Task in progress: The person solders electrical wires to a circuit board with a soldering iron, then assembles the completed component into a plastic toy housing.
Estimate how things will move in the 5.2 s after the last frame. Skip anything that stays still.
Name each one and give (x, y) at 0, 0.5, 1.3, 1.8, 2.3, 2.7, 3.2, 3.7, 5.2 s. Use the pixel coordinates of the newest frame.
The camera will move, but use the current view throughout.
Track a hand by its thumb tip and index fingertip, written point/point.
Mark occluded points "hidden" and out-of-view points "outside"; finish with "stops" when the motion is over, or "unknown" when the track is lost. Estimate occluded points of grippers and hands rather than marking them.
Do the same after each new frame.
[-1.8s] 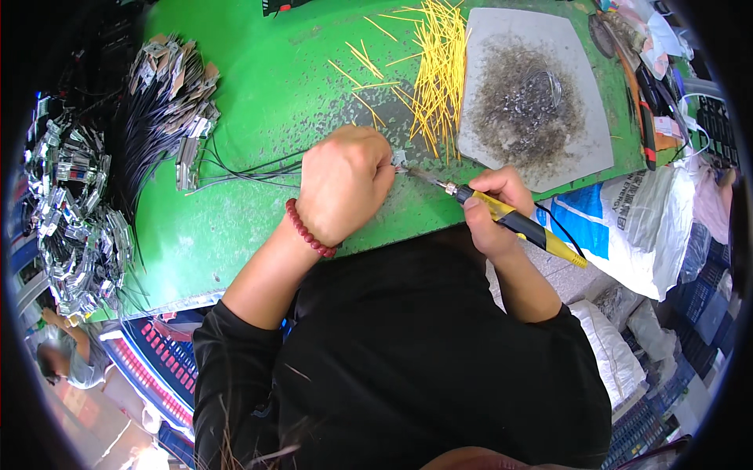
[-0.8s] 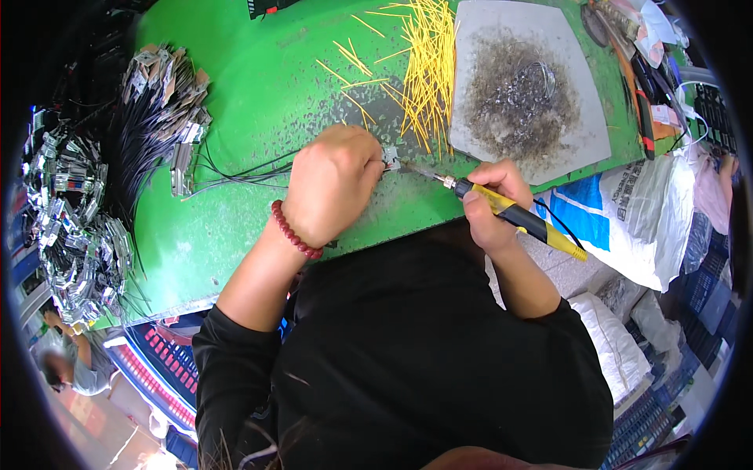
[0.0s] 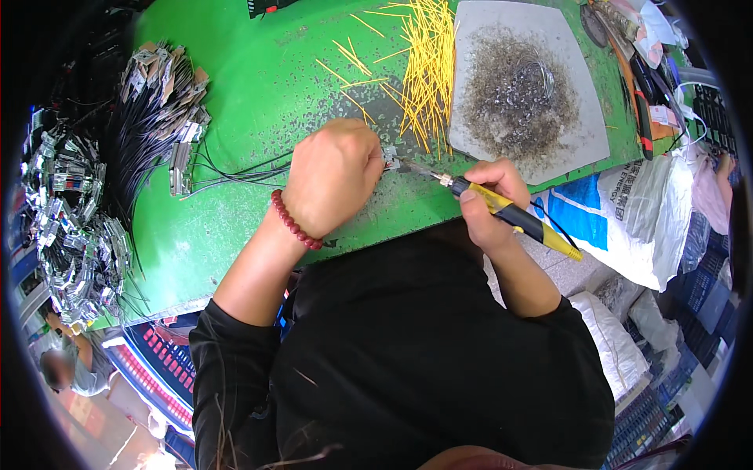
yellow and black soldering iron: (494, 203) (502, 203) (497, 196) (687, 167) (567, 169) (403, 29) (485, 94) (467, 164) (461, 165)
black plastic toy car housing: hidden outside outside (458, 81) (451, 151) (299, 72) (312, 81) stops
left hand: (371, 156)/(366, 158) (369, 152)/(365, 153) outside (272, 242)/(289, 216) (372, 154)/(373, 93) (293, 150)/(286, 123) (378, 156)/(374, 150) (381, 161)/(377, 157) (381, 163)/(374, 163)
right hand: (460, 190)/(471, 178) (469, 188)/(483, 168) (470, 172)/(475, 144) (631, 95)/(681, 61) (539, 126)/(561, 128) (382, 5)/outside (428, 74)/(416, 45) (417, 151)/(428, 128) (409, 161)/(417, 130)

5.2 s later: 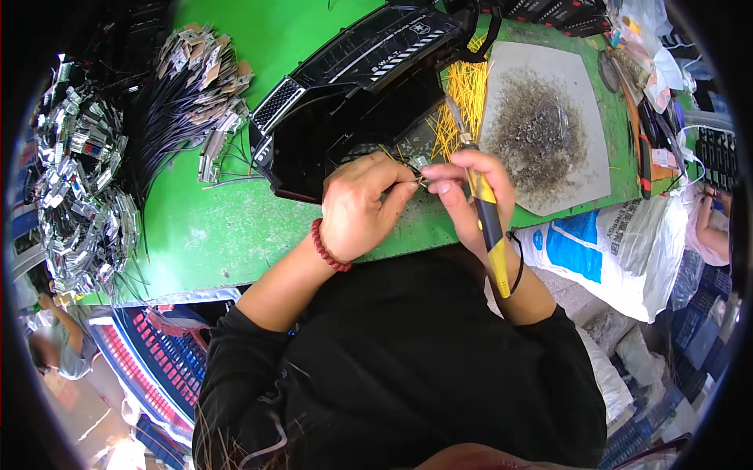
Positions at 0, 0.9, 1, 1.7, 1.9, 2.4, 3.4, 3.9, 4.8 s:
yellow and black soldering iron: (482, 194) (469, 186) (469, 186) (450, 177) (446, 180) (451, 188) (600, 206) (579, 216) (506, 219)
right hand: (437, 185)/(448, 158) (422, 184)/(432, 147) (423, 184)/(432, 148) (432, 179)/(420, 152) (429, 184)/(416, 155) (430, 184)/(424, 154) (587, 182)/(589, 176) (570, 198)/(567, 191) (476, 206)/(483, 193)

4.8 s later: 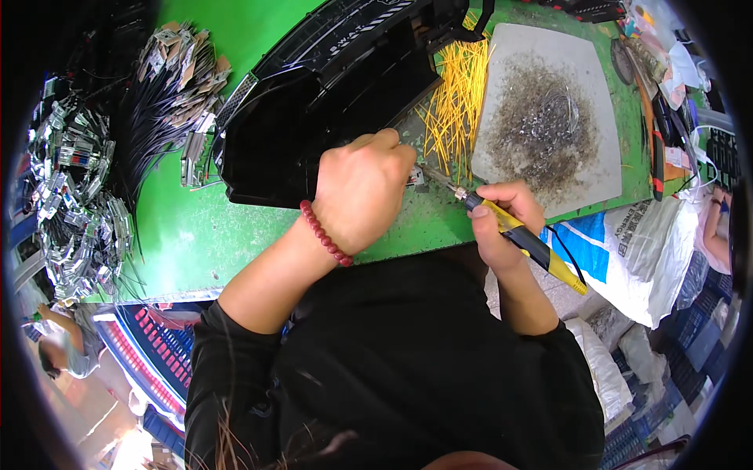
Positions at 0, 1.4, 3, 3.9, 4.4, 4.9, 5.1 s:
yellow and black soldering iron: (506, 223) (509, 231) (510, 229) (609, 213) (598, 218) (510, 226) (510, 224)
right hand: (472, 208)/(482, 193) (476, 214)/(488, 200) (478, 212)/(491, 199) (596, 179)/(602, 178) (584, 193)/(590, 188) (481, 209)/(490, 197) (480, 209)/(489, 196)

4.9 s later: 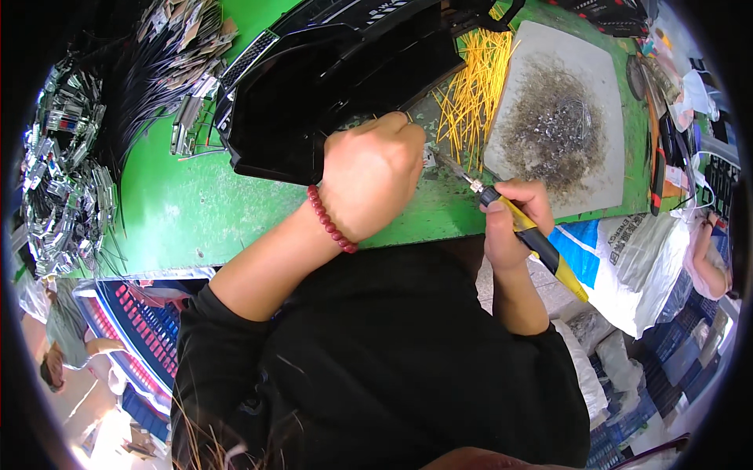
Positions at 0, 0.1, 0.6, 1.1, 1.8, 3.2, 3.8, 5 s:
yellow and black soldering iron: (518, 222) (518, 220) (518, 221) (518, 224) (464, 201) (476, 202) (463, 219) (510, 227)
right hand: (489, 203)/(499, 191) (489, 202)/(498, 190) (486, 203)/(498, 190) (490, 207)/(502, 194) (448, 186)/(442, 173) (449, 183)/(448, 164) (443, 203)/(436, 189) (478, 214)/(493, 193)

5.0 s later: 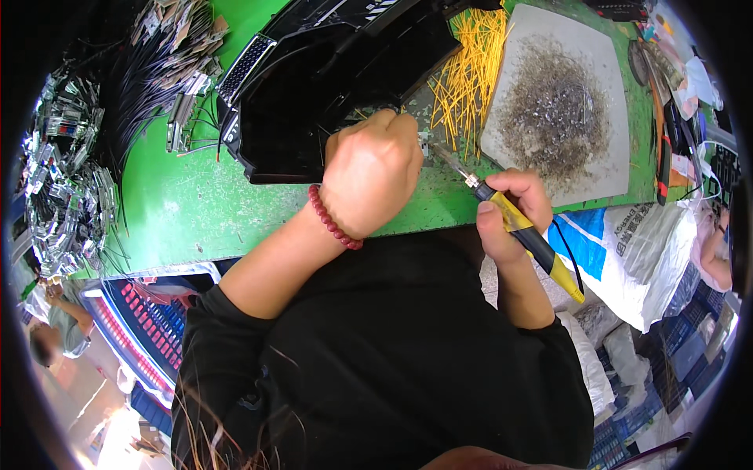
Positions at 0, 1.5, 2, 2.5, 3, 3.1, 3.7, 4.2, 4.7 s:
yellow and black soldering iron: (511, 215) (478, 173) (454, 192) (449, 188) (452, 189) (452, 190) (456, 185) (469, 186) (514, 193)
small circuit board with black wires: (424, 145) (431, 146) (427, 138) (424, 134) (424, 134) (424, 134) (423, 134) (431, 135) (434, 133)
left hand: (407, 138)/(401, 147) (413, 157)/(414, 147) (424, 162)/(427, 126) (419, 85)/(389, 1) (456, 129)/(479, 117) (444, 135)/(480, 126) (367, 141)/(395, 116) (407, 160)/(429, 149) (416, 164)/(427, 153)
right hand: (476, 201)/(492, 180) (442, 151)/(445, 131) (435, 173)/(432, 158) (432, 173)/(430, 158) (436, 172)/(434, 156) (435, 170)/(433, 155) (439, 164)/(439, 156) (442, 164)/(444, 150) (463, 168)/(497, 143)

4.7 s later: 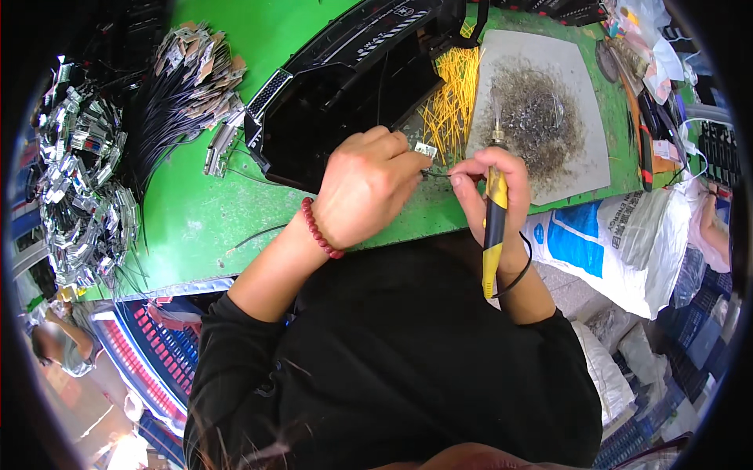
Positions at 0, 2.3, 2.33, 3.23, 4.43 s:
yellow and black soldering iron: (497, 193) (488, 195) (492, 194) (595, 203) (516, 227)
right hand: (452, 178)/(477, 152) (445, 189)/(471, 158) (448, 186)/(473, 156) (577, 172)/(585, 169) (487, 209)/(496, 200)

